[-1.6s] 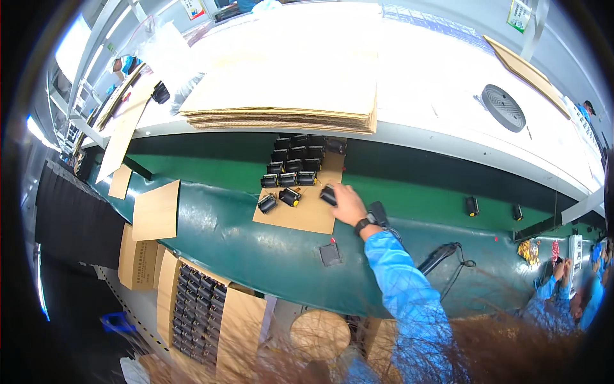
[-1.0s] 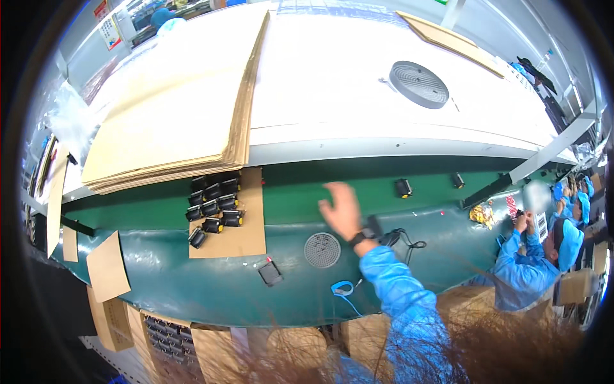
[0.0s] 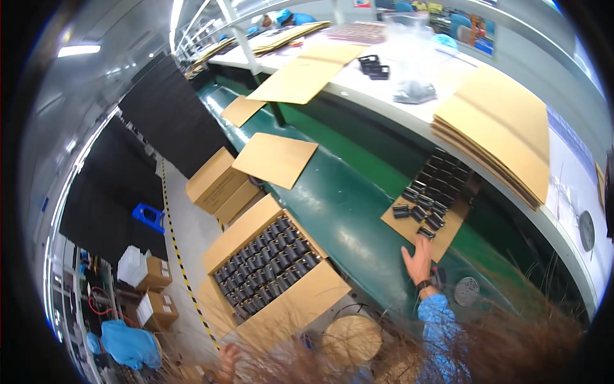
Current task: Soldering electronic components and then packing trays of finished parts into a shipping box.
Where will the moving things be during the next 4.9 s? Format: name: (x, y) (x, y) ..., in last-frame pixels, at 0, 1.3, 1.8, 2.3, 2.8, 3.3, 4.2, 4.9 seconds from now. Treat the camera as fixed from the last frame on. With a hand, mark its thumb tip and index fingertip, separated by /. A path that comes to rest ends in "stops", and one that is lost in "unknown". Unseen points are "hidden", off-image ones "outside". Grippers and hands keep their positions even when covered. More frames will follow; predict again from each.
flat cardboard divider sheet: (275, 158) (275, 158) (269, 157) (268, 161) (274, 160) (255, 235) (277, 285) (264, 295)
cardboard shipping box of black parts: (267, 269) (253, 283) (256, 285) (250, 281) (262, 288) (253, 297) (258, 290) (261, 290)
left hand: (237, 350)/(235, 343) (204, 275)/(204, 271) (193, 294)/(194, 293) (191, 288)/(194, 287) (195, 308)/(195, 301) (193, 289)/(199, 288) (207, 286)/(210, 278) (229, 308)/(229, 292)
right hand: (404, 251)/(413, 236) (238, 356)/(235, 349) (284, 194)/(292, 177) (295, 201)/(304, 192) (295, 188)/(312, 184) (314, 259)/(324, 248) (353, 314)/(369, 313) (335, 338)/(349, 334)

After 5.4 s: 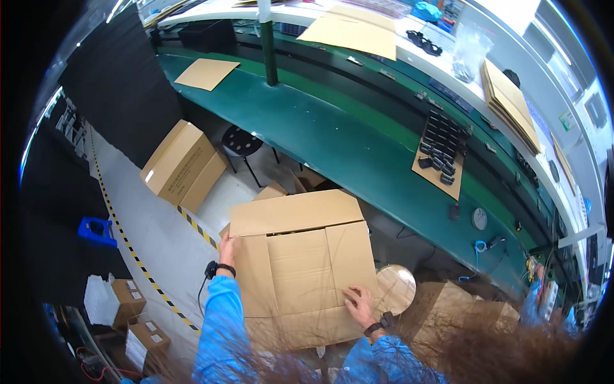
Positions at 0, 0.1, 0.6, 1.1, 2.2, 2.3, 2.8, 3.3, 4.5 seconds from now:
cardboard shipping box of black parts: (301, 272) (302, 272) (309, 276) (312, 290) (308, 285) (308, 285) (320, 288) (307, 279) (249, 249)
left hand: (233, 239)/(230, 232) (223, 231)/(229, 227) (240, 245)/(238, 242) (229, 265)/(233, 264) (248, 262)/(236, 250) (247, 264)/(238, 252) (263, 286)/(246, 275) (255, 281)/(256, 271) (266, 260)/(260, 266)
right hand: (344, 302)/(344, 292) (346, 300)/(345, 292) (349, 307)/(349, 300) (393, 312)/(402, 305) (345, 279)/(349, 279) (345, 279)/(350, 279) (392, 308)/(402, 300) (384, 264)/(386, 254) (290, 237)/(293, 228)

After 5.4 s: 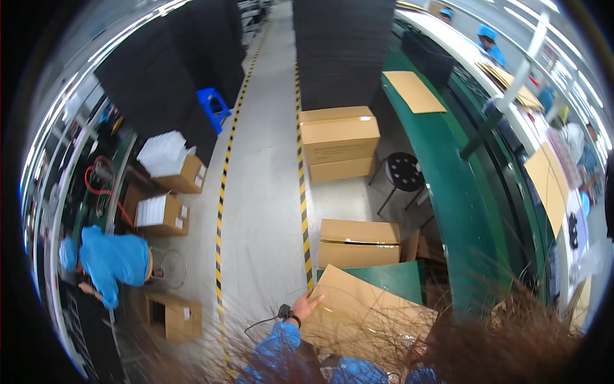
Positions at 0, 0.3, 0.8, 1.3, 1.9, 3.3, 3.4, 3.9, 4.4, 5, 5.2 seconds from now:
left hand: (323, 298)/(313, 293) (323, 303)/(319, 297) (320, 304)/(317, 297) (314, 304)/(311, 299) (305, 268)/(304, 263) (319, 236)/(322, 220) (316, 229)/(320, 213) (313, 265)/(316, 262) (310, 269)/(313, 257) (305, 261)/(305, 263) (310, 265)/(311, 264)
right hand: (423, 334)/(421, 334) (422, 339)/(420, 341) (420, 342)/(419, 343) (419, 342)/(418, 345) (419, 354)/(417, 354) outside outside outside outside (414, 358)/(413, 357) (416, 354)/(417, 353)

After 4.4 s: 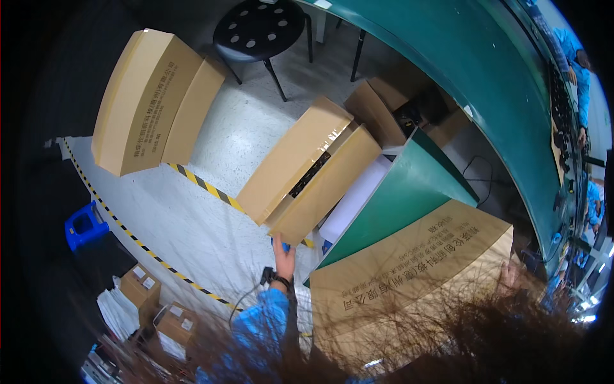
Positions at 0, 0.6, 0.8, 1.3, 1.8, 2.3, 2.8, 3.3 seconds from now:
cardboard shipping box of black parts: (413, 288) (413, 288) (413, 284) (415, 289) (354, 276) (231, 174) (263, 157) (269, 162)
left hand: (291, 249)/(279, 235) (278, 231)/(280, 231) (286, 230)/(285, 226) (275, 219)/(276, 215) (270, 210)/(270, 204) (251, 252)/(250, 243) (251, 242)/(243, 231) (237, 241)/(228, 226)
right hand: (502, 265)/(501, 260) (492, 251)/(487, 243) (493, 253)/(491, 242) (493, 245)/(483, 240) (477, 203)/(473, 210) (377, 92)/(377, 103) (365, 116)/(376, 129) (351, 143)/(377, 136)

